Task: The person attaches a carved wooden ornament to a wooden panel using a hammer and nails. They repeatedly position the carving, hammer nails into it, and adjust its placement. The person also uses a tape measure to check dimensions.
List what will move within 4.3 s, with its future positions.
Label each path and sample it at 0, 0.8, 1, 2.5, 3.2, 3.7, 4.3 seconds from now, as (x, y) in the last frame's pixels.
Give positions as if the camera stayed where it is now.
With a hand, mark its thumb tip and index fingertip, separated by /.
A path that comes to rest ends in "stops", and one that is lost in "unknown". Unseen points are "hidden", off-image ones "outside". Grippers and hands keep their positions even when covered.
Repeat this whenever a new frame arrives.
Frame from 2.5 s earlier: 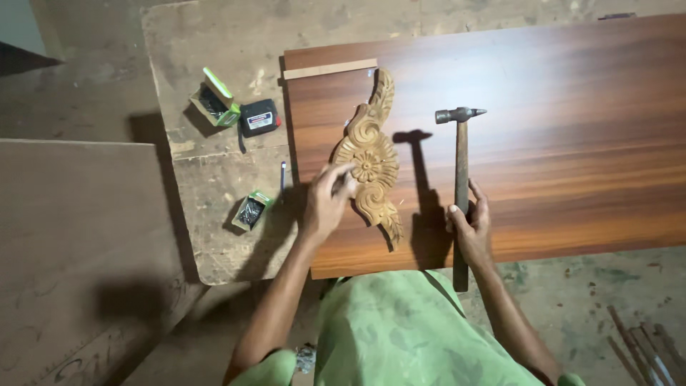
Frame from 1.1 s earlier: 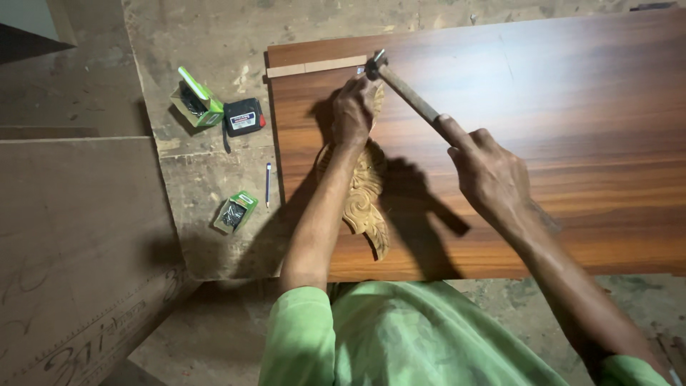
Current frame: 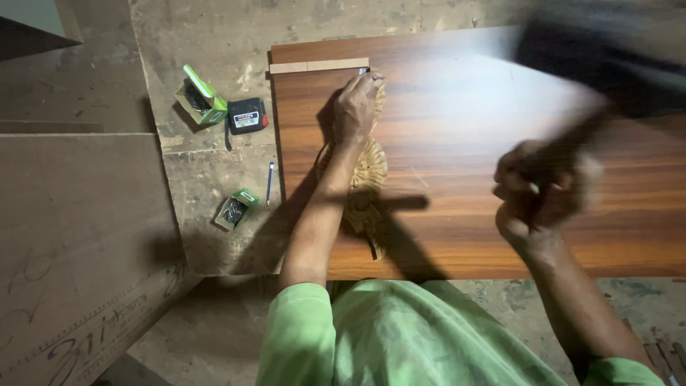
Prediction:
hammer with wooden handle: (579, 134) (463, 111) (480, 120) (593, 139) (476, 104) (455, 121) (472, 202)
thin metal nail punch: (376, 78) (365, 78) (369, 82) (376, 83) (375, 84) (352, 122) (323, 169)
left hand: (378, 81)/(378, 76) (361, 80)/(366, 75) (372, 83)/(373, 75) (374, 90)/(374, 80) (372, 87)/(373, 78) (354, 81)/(359, 71) (322, 170)/(326, 164)
right hand: (510, 170)/(517, 147) (470, 172)/(489, 136) (477, 172)/(501, 137) (468, 161)/(485, 155) (495, 163)/(509, 141) (473, 162)/(483, 130) (477, 238)/(492, 209)

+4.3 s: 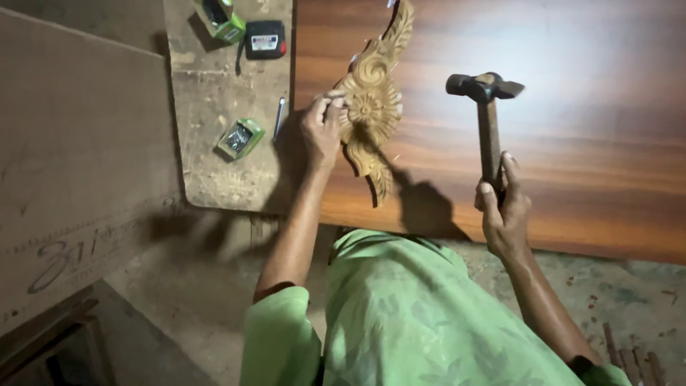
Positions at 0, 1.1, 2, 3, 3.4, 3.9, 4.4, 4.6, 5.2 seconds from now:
hammer with wooden handle: (489, 145) (471, 262) (443, 261) (458, 241) (463, 210) (464, 211) (468, 210) (473, 203) (446, 149)
thin metal nail punch: (339, 99) hidden (384, 197) hidden hidden hidden (360, 112) (377, 98) (385, 95)
left hand: (338, 100)/(342, 94) (347, 167)/(349, 161) (382, 202)/(387, 196) (385, 194)/(386, 189) (384, 189)/(387, 185) (374, 185)/(376, 176) (359, 120)/(363, 110) (376, 104)/(379, 95) (384, 99)/(387, 79)
right hand: (487, 185)/(508, 152) (458, 291)/(483, 274) (446, 289)/(459, 274) (457, 269)/(473, 246) (462, 224)/(464, 205) (466, 224)/(467, 207) (463, 228)/(469, 211) (463, 227)/(476, 206) (456, 189)/(467, 163)

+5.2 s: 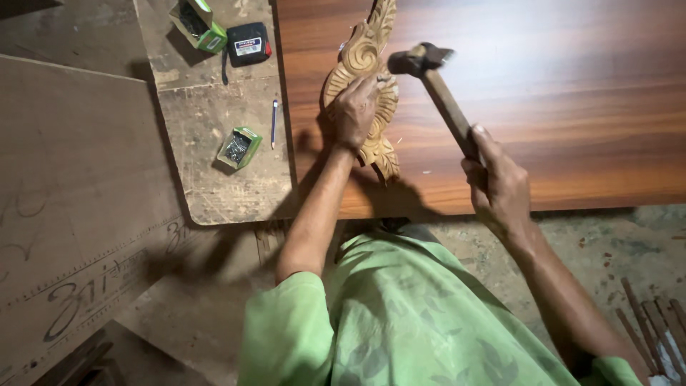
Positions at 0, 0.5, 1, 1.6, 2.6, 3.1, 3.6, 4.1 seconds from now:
hammer with wooden handle: (454, 120) (432, 114) (436, 113) (415, 125) (422, 135) (443, 113) (465, 125) (430, 121)
thin metal nail punch: (379, 79) (366, 74) (365, 74) (318, 64) (331, 67) (331, 66) (378, 80) hidden
left hand: (379, 85)/(379, 62) (362, 80)/(364, 68) (364, 76)/(362, 68) (325, 67)/(323, 66) (329, 73)/(330, 80) (335, 75)/(331, 69) (378, 84)/(380, 75) (369, 89)/(378, 85)
right hand: (470, 159)/(480, 130) (450, 152)/(453, 124) (454, 149)/(458, 127) (435, 164)/(436, 134) (408, 161)/(407, 138) (448, 151)/(457, 123) (472, 174)/(481, 141) (454, 160)/(450, 129)

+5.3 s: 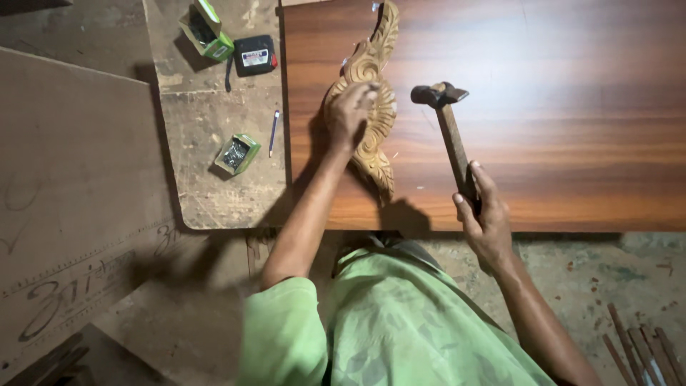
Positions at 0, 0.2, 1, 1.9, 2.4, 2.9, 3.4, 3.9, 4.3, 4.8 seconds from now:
hammer with wooden handle: (457, 155) (457, 151) (435, 127) (615, 156) (554, 136) (462, 142) (475, 155) (445, 143) (406, 133) (411, 128)
thin metal nail punch: (374, 88) (375, 93) (381, 99) (380, 98) (380, 103) (383, 104) (337, 97) (337, 104) stops
left hand: (369, 93)/(370, 82) (374, 96)/(374, 88) (369, 104)/(375, 92) (369, 105)/(378, 87) (371, 110)/(378, 91) (368, 107)/(374, 92) (336, 98)/(335, 89) (336, 110)/(336, 98) stops
right hand: (457, 198)/(475, 163) (456, 194)/(473, 158) (461, 166)/(461, 140) (511, 170)/(528, 140) (482, 174)/(479, 153) (466, 186)/(482, 150) (467, 195)/(489, 159) (453, 191)/(466, 157) (424, 175)/(429, 140) (437, 167)/(433, 151)

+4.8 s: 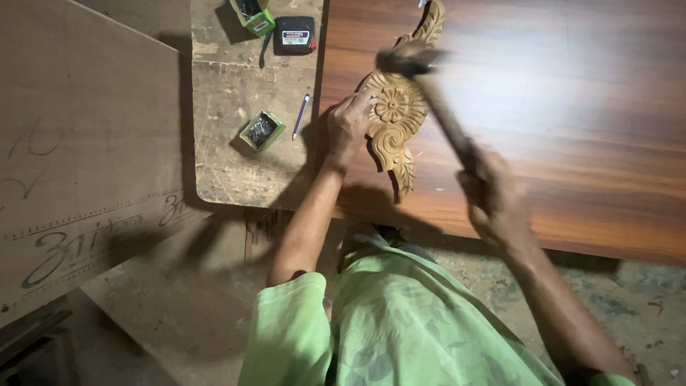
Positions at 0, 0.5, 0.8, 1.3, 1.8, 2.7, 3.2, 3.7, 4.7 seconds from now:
hammer with wooden handle: (450, 127) (440, 118) (574, 164) (442, 133) (451, 145) (423, 127) (424, 138) (451, 122) (462, 163)
left hand: (370, 102)/(370, 87) (364, 102)/(367, 93) (370, 101)/(369, 89) (365, 111)/(372, 101) (363, 96)/(365, 85) (363, 102)/(367, 91) (358, 103)/(368, 104) (368, 109)/(371, 101) (327, 71)/(332, 63)
right hand: (470, 169)/(469, 153) (461, 171)/(471, 137) (460, 178)/(473, 142) (445, 180)/(463, 145) (445, 187)/(466, 149) (442, 163)/(435, 133) (444, 173)/(438, 142) (443, 168)/(435, 141) (448, 192)/(467, 159)

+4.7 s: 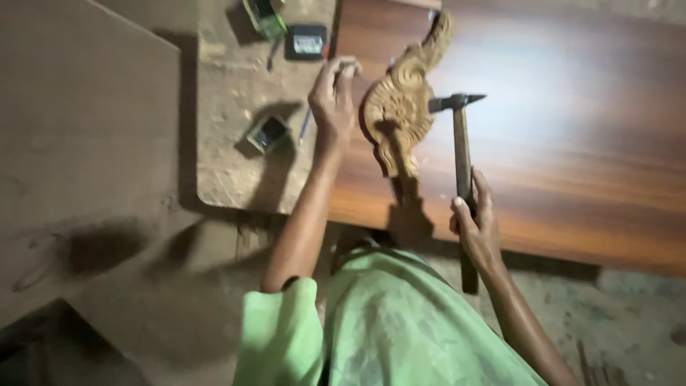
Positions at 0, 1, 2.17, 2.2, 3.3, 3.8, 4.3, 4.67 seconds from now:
hammer with wooden handle: (463, 169) (291, 132) (274, 120) stops
small green box of nails: (269, 134) (237, 118) stops
left hand: (343, 75)/(348, 67) (250, 127)/(223, 119) (385, 107)/(372, 68) (390, 106)/(378, 67) (425, 36)/outside (422, 57)/(432, 20) (435, 80)/(444, 30) (427, 110)/(438, 68)
right hand: (457, 197)/(474, 165) (277, 157)/(294, 113) (434, 192)/(446, 167) (435, 193)/(448, 168) (446, 171)/(467, 150) stops

